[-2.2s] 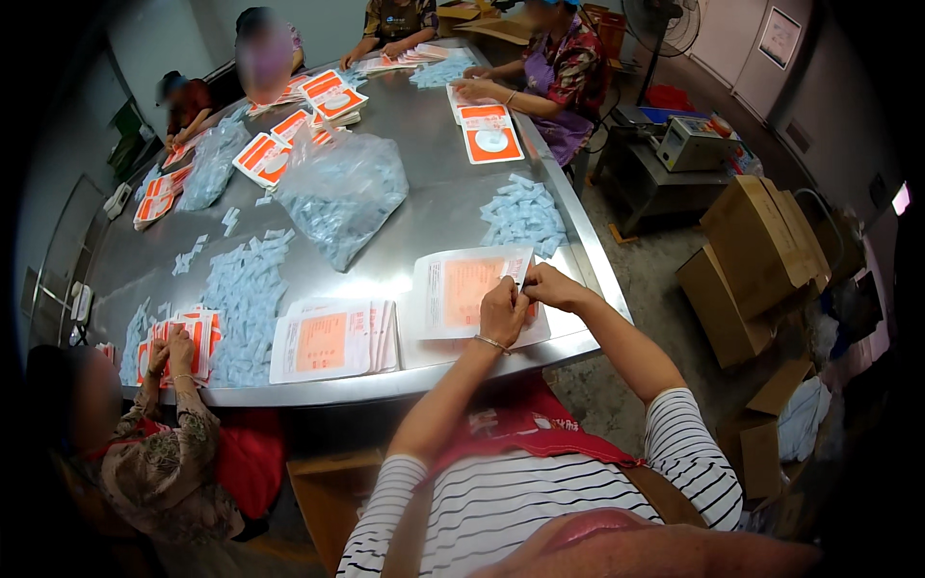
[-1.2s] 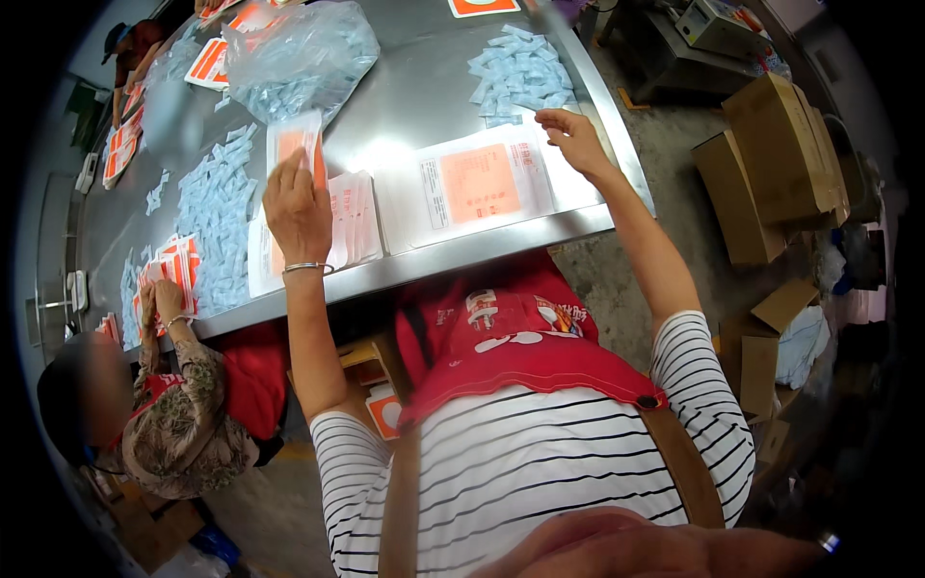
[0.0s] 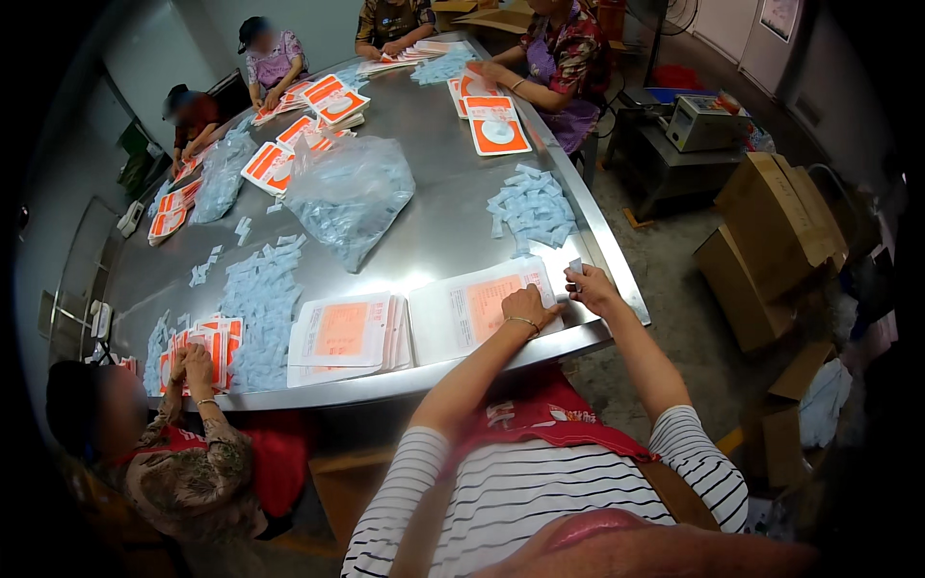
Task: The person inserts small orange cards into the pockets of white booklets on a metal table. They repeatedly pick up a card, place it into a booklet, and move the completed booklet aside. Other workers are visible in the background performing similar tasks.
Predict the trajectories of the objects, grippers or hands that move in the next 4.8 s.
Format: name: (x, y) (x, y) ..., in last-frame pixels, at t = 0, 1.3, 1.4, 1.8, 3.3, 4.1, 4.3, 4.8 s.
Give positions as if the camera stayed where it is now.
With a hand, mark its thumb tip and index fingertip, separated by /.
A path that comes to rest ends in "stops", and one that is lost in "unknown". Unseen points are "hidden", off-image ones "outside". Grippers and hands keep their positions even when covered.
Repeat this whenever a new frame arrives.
white and orange pouch: (493, 306) (483, 308) (485, 306) (495, 288) (337, 335) stops
small light blue sachet: (575, 267) (546, 277) (543, 278) (543, 285) hidden hidden hidden hidden
left hand: (561, 306)/(531, 302) (530, 303)/(519, 309) (530, 301)/(521, 307) (533, 296)/(522, 302) (366, 328)/(362, 326) (537, 310)/(524, 312) (531, 308)/(519, 313) (526, 306)/(521, 317)
right hand: (566, 273)/(566, 272) (542, 285)/(547, 283) (538, 287)/(543, 286) (538, 296)/(534, 298) (559, 268)/(550, 258) (547, 292)/(538, 280) (532, 300)/(530, 293) (535, 301)/(533, 296)

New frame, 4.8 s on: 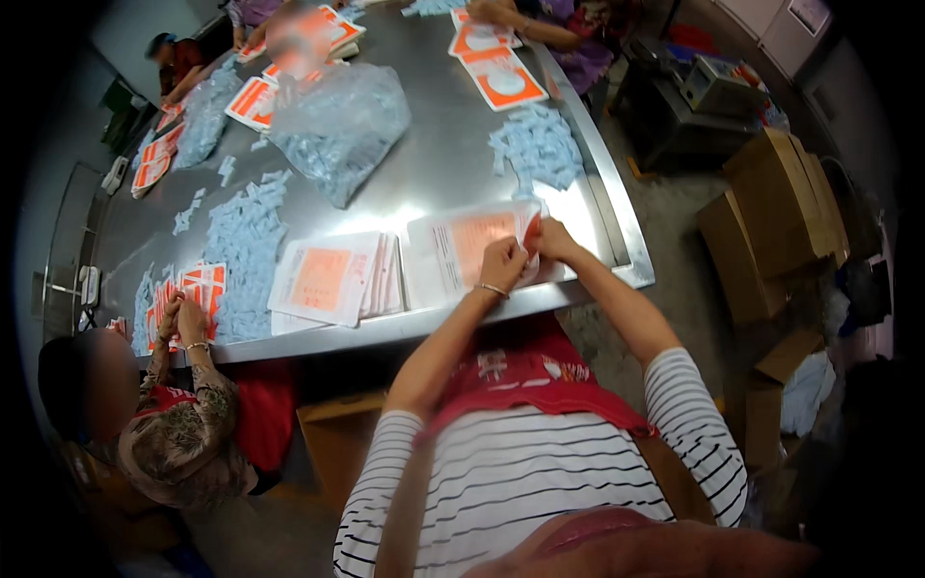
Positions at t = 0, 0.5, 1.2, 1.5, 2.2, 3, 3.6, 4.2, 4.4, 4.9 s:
white and orange pouch: (478, 247) (474, 247) (483, 224) (528, 233) (302, 251) (318, 277) stops
white and orange pouch: hidden hidden hidden hidden (502, 246) (502, 246) (502, 246) (491, 246) (485, 240) (480, 242)
small light blue sachet: hidden hidden hidden hidden hidden (573, 178) (569, 228) (550, 232) (547, 232) (543, 243)
left hand: (524, 249)/(518, 260) (510, 254)/(501, 264) (511, 243)/(499, 255) (534, 252)/(516, 262) (346, 256)/(340, 256) (506, 272)/(495, 259) (555, 260)/(522, 243) (535, 251)/(528, 251) (540, 247)/(529, 253) (533, 255)/(524, 249)
right hand: (533, 243)/(531, 238) (527, 179)/(536, 179) (511, 258)/(509, 255) (503, 251)/(495, 252) (554, 197)/(542, 183) (570, 171)/(567, 169) (564, 223)/(551, 217) (539, 237)/(539, 232) (536, 235)/(536, 232) (537, 247)/(537, 235)

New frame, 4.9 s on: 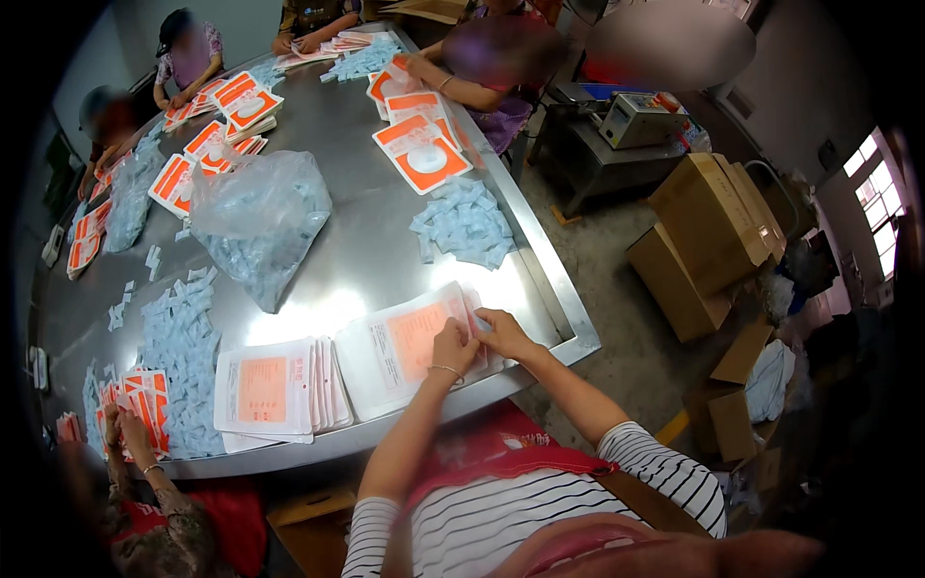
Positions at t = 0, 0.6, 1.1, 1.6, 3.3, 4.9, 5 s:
white and orange pouch: (419, 338) (415, 328) (438, 328) (457, 305) (265, 396) stops
small light blue sachet: (481, 324) (493, 302) hidden hidden hidden hidden hidden
left hand: (474, 339)/(464, 334) (471, 336)/(463, 340) (483, 334)/(476, 338) (474, 327)/(465, 338) (469, 344)/(449, 338) (441, 321)/(435, 337) (440, 320)/(435, 336)
right hand: (476, 330)/(474, 317) (484, 309)/(482, 293) (469, 319)/(457, 304) (468, 316)/(458, 301) (491, 319)/(480, 297) (480, 276)/(476, 270) (485, 261)/(480, 251)

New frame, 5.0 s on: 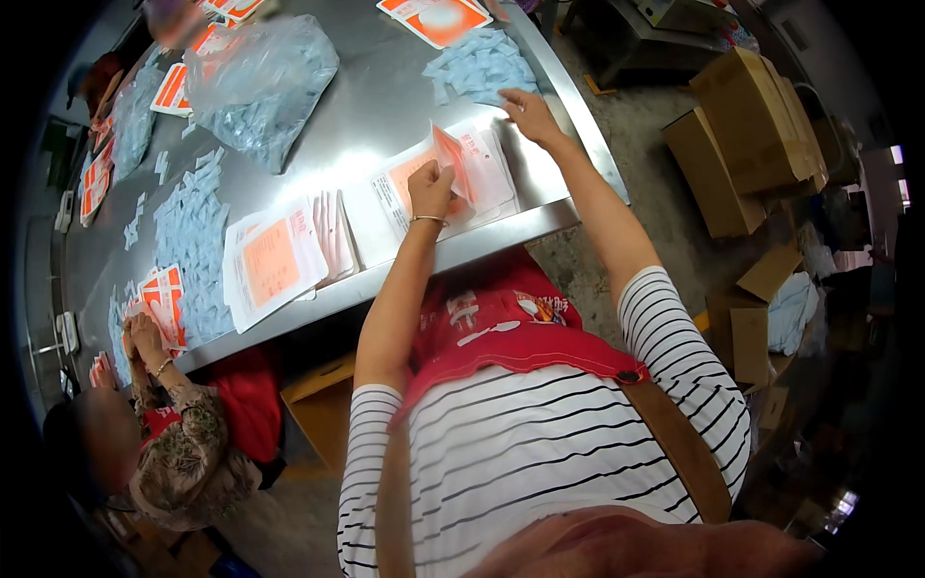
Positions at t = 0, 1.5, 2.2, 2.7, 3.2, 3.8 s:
white and orange pouch: (421, 182) (463, 148) (228, 212) (267, 267) stops
left hand: (453, 163)/(447, 181) (494, 173)/(485, 176) (257, 216)/(247, 202) (441, 205)/(429, 193) (506, 189)/(472, 189) (480, 175)/(477, 186)
right hand: (503, 106)/(498, 97) (468, 169)/(455, 157) (489, 164)/(454, 145) (524, 169)/(510, 150) (514, 176)/(497, 154) (484, 182)/(472, 177)

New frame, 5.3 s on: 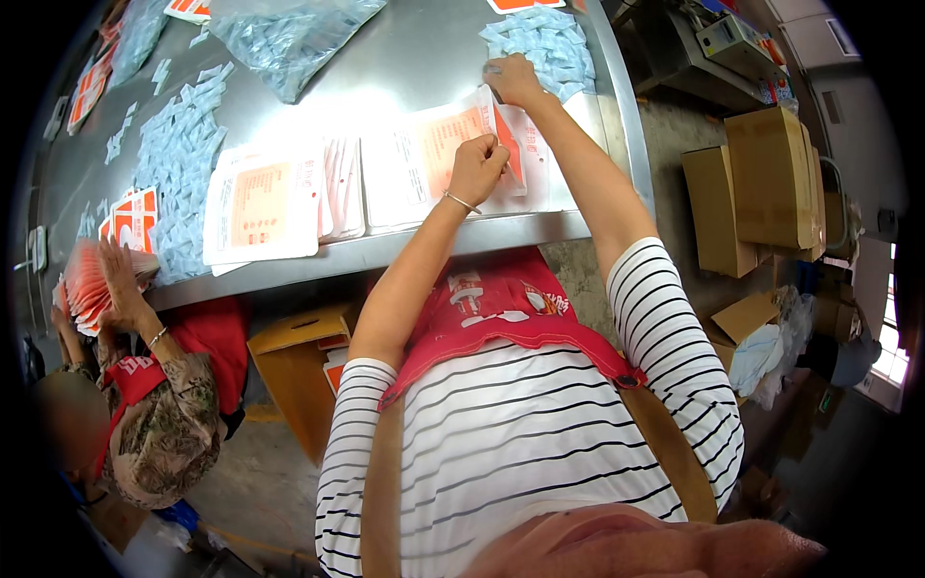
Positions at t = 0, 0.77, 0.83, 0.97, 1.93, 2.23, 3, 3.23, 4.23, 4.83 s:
white and orange pouch: (455, 147) (475, 149) (498, 142) (515, 138) (266, 189) stops
white and orange pouch: hidden hidden hidden (444, 160) (444, 160) (444, 160) (454, 152) (455, 151) (447, 148) (512, 123)
left hand: (504, 149)/(494, 165) (542, 168)/(533, 175) (552, 172)/(539, 178) (546, 161)/(530, 167) (357, 173)/(338, 177) (502, 176)/(485, 168) (506, 161)/(487, 167) (501, 154)/(490, 162) (493, 151)/(484, 154) (488, 112)/(476, 116)
right hand: (492, 68)/(493, 58) (535, 170)/(519, 158) (540, 168)/(524, 153) (533, 162)/(518, 143) (563, 167)/(557, 137) (546, 166)/(535, 138) (513, 152)/(502, 148) (505, 152)/(498, 143) (514, 140)/(510, 139) (502, 139)/(482, 125)

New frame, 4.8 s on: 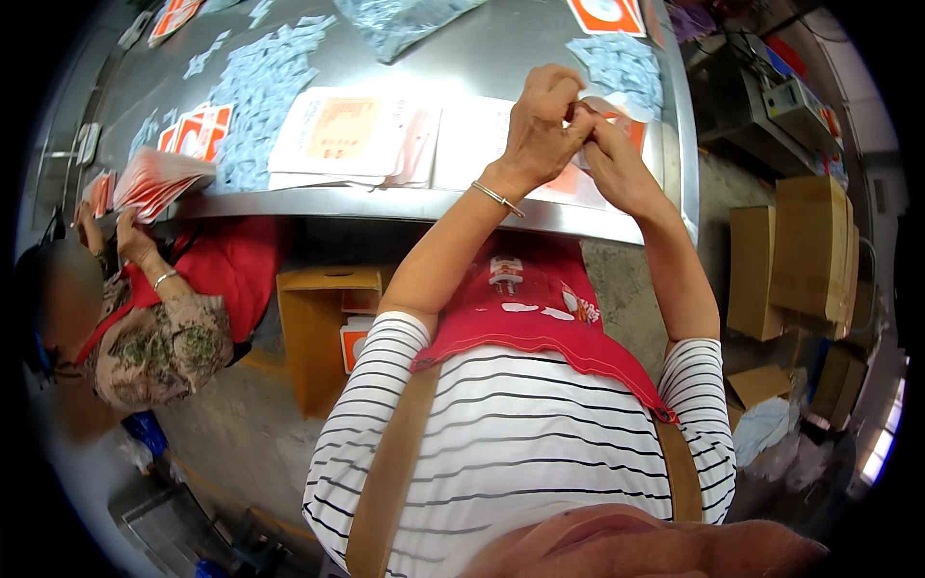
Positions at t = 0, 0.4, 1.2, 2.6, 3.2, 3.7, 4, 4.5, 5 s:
white and orange pouch: (596, 121) (312, 72) (342, 130) stops
white and orange pouch: hidden (547, 160) (550, 153) (550, 149) (552, 148) (602, 112) (579, 88) (522, 139) (546, 124)
small light blue sachet: hidden hidden hidden (641, 133) (598, 148) hidden hidden hidden hidden
left hand: (577, 107)/(566, 107) (376, 86)/(375, 84) (592, 178)/(575, 170) (580, 164)/(571, 172) (587, 164)/(580, 172) (607, 148)/(589, 153) (600, 137)/(585, 142) (612, 161)/(601, 161) (616, 169)/(606, 165)
right hand: (583, 135)/(568, 119) (610, 145)/(597, 116) (622, 178)/(616, 150) (636, 144)/(644, 135) (594, 155)/(591, 155) (597, 113)/(591, 103) (583, 108)/(578, 80) (574, 163)/(563, 142) (580, 125)/(566, 118)

